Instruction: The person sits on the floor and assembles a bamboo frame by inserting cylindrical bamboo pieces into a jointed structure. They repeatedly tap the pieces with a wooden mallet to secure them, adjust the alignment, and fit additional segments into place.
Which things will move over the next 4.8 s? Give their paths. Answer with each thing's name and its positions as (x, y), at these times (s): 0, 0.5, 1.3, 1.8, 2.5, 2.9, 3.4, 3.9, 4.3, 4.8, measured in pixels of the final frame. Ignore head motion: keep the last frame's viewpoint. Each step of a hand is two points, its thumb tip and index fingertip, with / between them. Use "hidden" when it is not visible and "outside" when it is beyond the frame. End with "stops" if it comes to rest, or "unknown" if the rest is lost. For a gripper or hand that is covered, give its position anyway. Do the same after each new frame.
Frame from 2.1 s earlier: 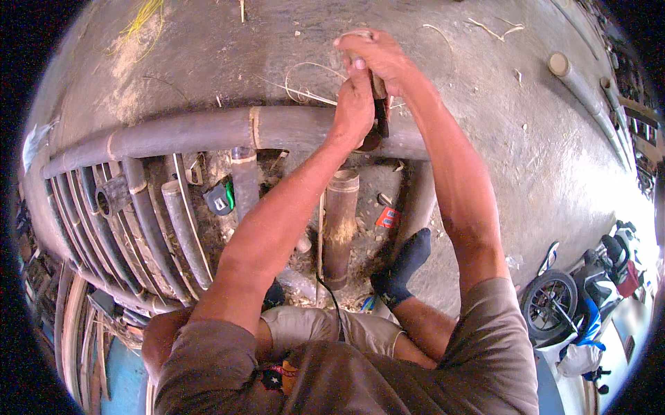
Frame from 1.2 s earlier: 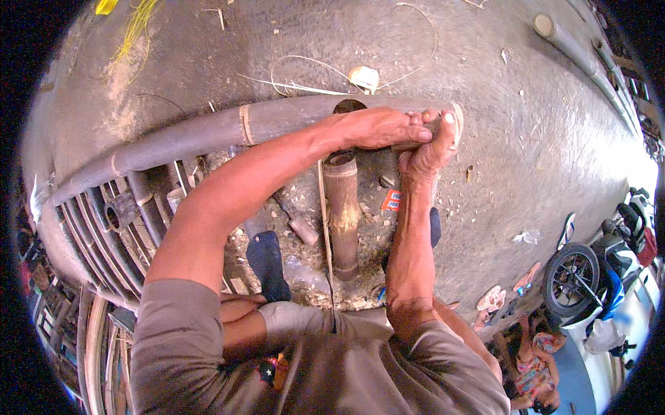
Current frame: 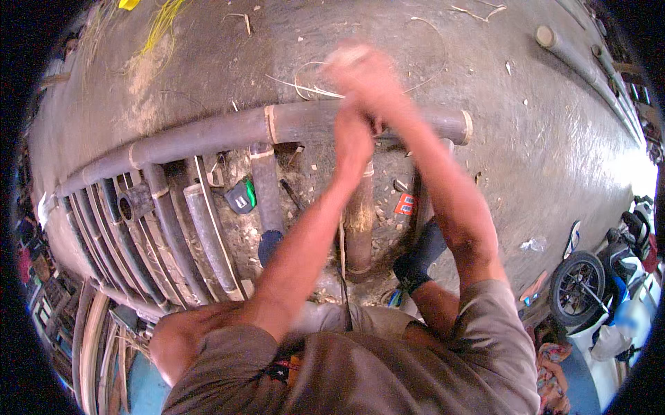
curved knife with dark wooden handle: (359, 88) (382, 83) (395, 94) (436, 124) (371, 168) (391, 164) (411, 151) (411, 127) (346, 172) (403, 192)
left hand: (369, 93)/(373, 107) (389, 58)/(380, 94) (391, 67)/(399, 101) (451, 108)/(415, 114) (368, 143)/(358, 98) (385, 139)/(351, 97) (389, 130)/(353, 98) (378, 124)/(356, 103) (244, 140)/(240, 121) (231, 240)/(205, 231)
right hand: (332, 79)/(337, 74) (382, 37)/(382, 41) (390, 43)/(392, 56) (465, 101)/(466, 97) (350, 169)/(351, 166) (376, 174)/(379, 169) (402, 164)/(408, 157) (413, 144)/(417, 130) (355, 147)/(350, 152) (398, 197)/(419, 190)

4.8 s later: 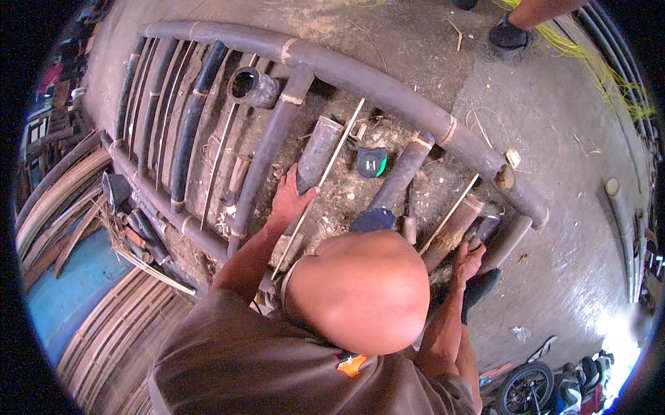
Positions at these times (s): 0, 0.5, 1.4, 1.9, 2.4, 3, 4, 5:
curved knife with dark wooden handle: (478, 237) (468, 253) stops
short gray bamboo post with pale end: (311, 169) (301, 174) (573, 183) (568, 199) (568, 199) (563, 196) (556, 189) (550, 201)
brown bamboo mallet with frayed middle: (449, 234) (445, 242) (459, 268) (546, 288) (607, 333) (604, 370) (600, 285) (512, 289)
left hand: (315, 188)/(291, 164) (293, 171)/(294, 166) (565, 198)/(571, 149) (549, 211)/(565, 168) (546, 211)/(564, 173) (541, 209)/(560, 169) (533, 205)/(553, 166) (454, 187)/(471, 167)
right hand: (467, 239)/(481, 243) (438, 247)/(450, 256) (442, 269)/(431, 259) (497, 287)/(520, 283) (576, 315)/(618, 309) (579, 322)/(613, 326) (545, 299)/(598, 299) (493, 288)/(511, 304)

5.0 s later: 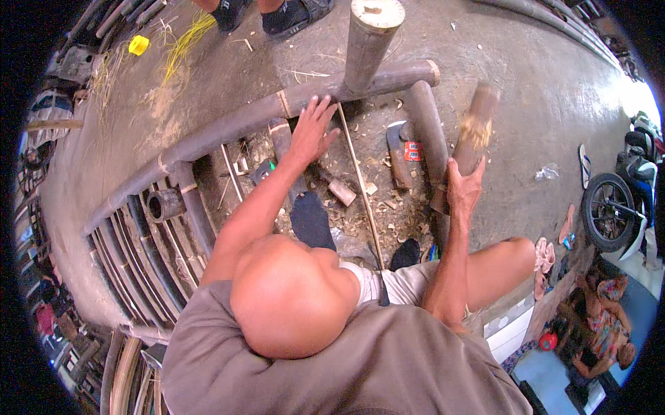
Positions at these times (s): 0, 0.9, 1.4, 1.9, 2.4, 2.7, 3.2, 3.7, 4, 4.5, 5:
brown bamboo mallet with frayed middle: (470, 143) (505, 195) stops
curved knife with pale wooden handle: hidden hidden (204, 280) (205, 265) (186, 252) (296, 188) (377, 136) (358, 126) (355, 128) (352, 131) (341, 132)
left hand: (336, 132)/(331, 106) (338, 195)/(336, 177) (300, 203)/(289, 190) (220, 262)/(205, 262) (200, 249)/(185, 250) (296, 203)/(290, 181) (375, 44)/outside (386, 33)/outside stops
right hand: (452, 161)/(486, 155) (426, 155)/(439, 147) (399, 165)/(411, 145) (412, 158)/(416, 144) (296, 187)/(301, 181) (304, 150)/(281, 163) (374, 106)/(371, 112) (359, 102)/(355, 108) (357, 108)/(351, 111) (353, 110)/(348, 115) (345, 114)/(337, 120)

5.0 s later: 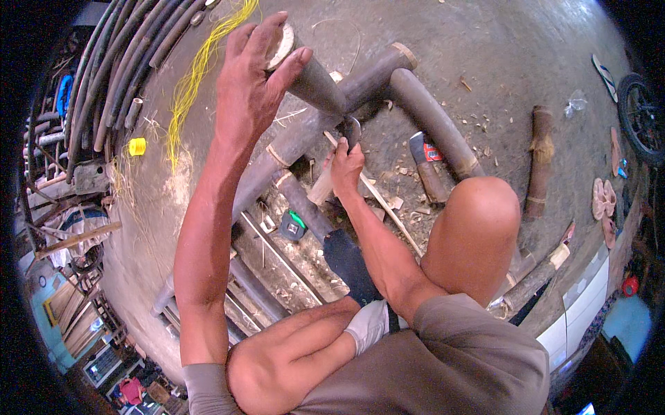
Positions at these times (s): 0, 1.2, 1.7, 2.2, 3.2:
curved knife with pale wooden handle: (337, 164) (369, 143) (396, 117) (390, 120) (363, 147)
right hand: (342, 138)/(338, 146) (366, 137)/(358, 125) (385, 120)/(375, 111) (378, 114)/(385, 116) (359, 141)/(358, 135)

